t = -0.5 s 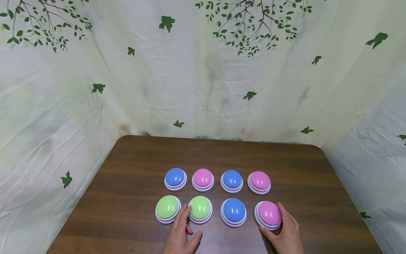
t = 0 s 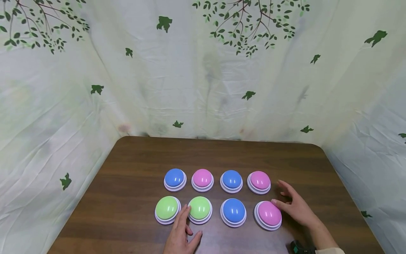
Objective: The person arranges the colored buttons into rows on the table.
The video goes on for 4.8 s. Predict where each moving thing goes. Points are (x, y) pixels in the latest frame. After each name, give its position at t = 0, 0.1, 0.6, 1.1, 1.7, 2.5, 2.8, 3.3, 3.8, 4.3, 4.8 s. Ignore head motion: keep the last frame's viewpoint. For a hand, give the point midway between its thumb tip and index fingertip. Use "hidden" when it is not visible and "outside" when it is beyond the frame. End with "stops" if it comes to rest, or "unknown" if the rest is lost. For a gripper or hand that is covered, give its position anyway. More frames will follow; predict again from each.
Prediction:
right hand: (269, 189) (267, 186) (258, 182) (255, 181) (256, 180) (257, 181) (257, 181) (257, 182) (254, 179) (227, 178) (222, 179)

